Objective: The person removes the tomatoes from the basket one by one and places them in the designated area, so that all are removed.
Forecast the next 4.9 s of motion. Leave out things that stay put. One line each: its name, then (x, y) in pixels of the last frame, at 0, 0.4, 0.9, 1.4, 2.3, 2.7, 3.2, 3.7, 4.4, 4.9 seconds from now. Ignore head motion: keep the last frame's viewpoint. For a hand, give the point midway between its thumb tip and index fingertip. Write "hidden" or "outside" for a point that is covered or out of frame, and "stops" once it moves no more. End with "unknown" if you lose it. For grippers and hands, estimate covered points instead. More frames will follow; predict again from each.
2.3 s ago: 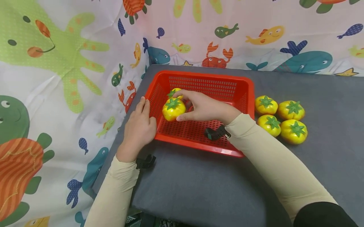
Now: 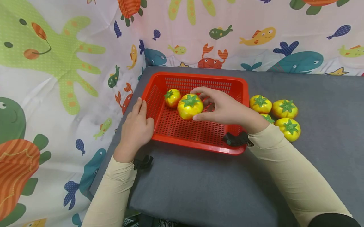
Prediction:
yellow-red tomato: (190, 107) (196, 108) (204, 109) (215, 109) (232, 110) (240, 113) (250, 118) (257, 122) (266, 130) (269, 136)
right hand: (193, 107) (199, 109) (207, 109) (218, 109) (235, 111) (244, 113) (254, 117) (261, 121) (270, 130) (272, 137)

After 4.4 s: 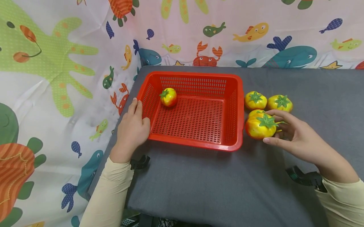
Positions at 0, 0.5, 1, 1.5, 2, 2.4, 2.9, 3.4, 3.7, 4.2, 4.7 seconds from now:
yellow-red tomato: (260, 126) (265, 132) (263, 138) (260, 141) (259, 142) (257, 142) (253, 142) stops
right hand: (265, 126) (267, 133) (265, 138) (262, 141) (261, 142) (262, 142) (265, 143) (267, 135) (264, 127) (254, 115) (244, 108)

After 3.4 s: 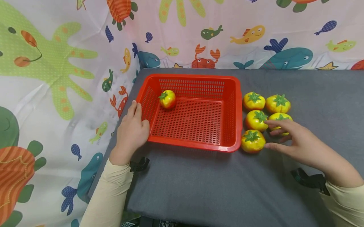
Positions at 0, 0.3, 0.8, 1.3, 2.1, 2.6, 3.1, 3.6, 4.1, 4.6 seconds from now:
right hand: (265, 136) (262, 127) (251, 116) (241, 109) (222, 99) (201, 97) (182, 95) (172, 93) (169, 92) (169, 94)

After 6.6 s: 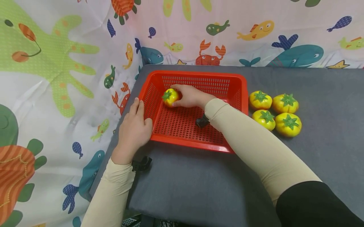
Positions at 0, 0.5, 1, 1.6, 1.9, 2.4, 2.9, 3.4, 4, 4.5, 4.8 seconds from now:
yellow-red tomato: (171, 97) (171, 97) (172, 95) (173, 94) (172, 95) (173, 94) (175, 96) (180, 100) (187, 101) (200, 100) (205, 101)
right hand: (173, 96) (173, 97) (174, 94) (175, 93) (175, 94) (176, 94) (177, 96) (182, 99) (190, 101) (203, 99) (208, 100)

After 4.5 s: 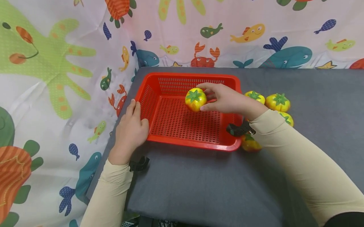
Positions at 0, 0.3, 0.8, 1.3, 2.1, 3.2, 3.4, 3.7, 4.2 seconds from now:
yellow-red tomato: (196, 100) (200, 101) (208, 102) (223, 108) (256, 118) (284, 143) (281, 144) stops
right hand: (199, 99) (203, 100) (212, 102) (226, 107) (261, 117) (286, 143) (284, 144) stops

